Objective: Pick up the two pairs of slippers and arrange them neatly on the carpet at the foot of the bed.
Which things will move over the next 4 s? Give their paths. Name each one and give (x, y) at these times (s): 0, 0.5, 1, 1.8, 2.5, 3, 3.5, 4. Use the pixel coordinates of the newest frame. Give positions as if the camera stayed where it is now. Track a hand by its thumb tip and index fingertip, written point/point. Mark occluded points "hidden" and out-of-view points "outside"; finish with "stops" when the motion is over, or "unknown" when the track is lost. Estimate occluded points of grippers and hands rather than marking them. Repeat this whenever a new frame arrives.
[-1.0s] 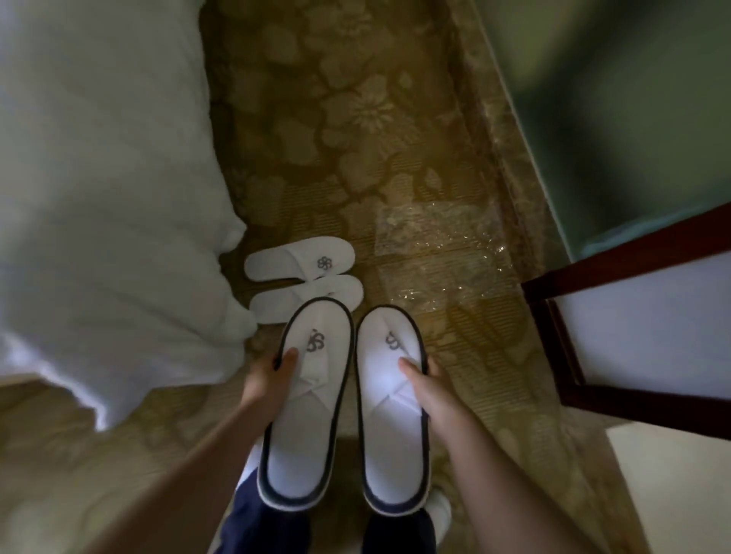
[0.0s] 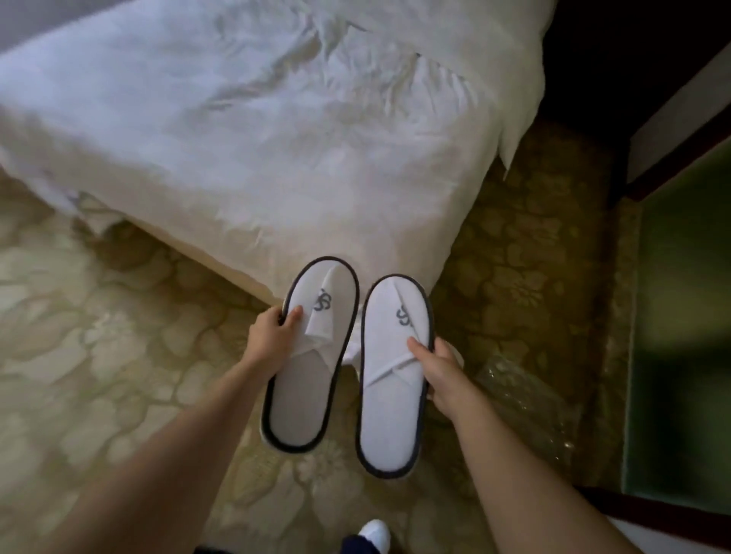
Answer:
white slipper with dark trim: (311, 354) outside outside outside outside outside (31, 153) (63, 182)
white slipper with dark trim: (394, 375) (93, 326) outside outside outside outside (67, 132) (88, 163)
left hand: (297, 306)/(294, 329) outside outside outside outside outside (12, 149)/(15, 157) (46, 180)/(47, 186)
right hand: (405, 340)/(410, 335) (82, 284)/(123, 281) outside outside outside outside (61, 118)/(70, 117) (87, 151)/(93, 149)

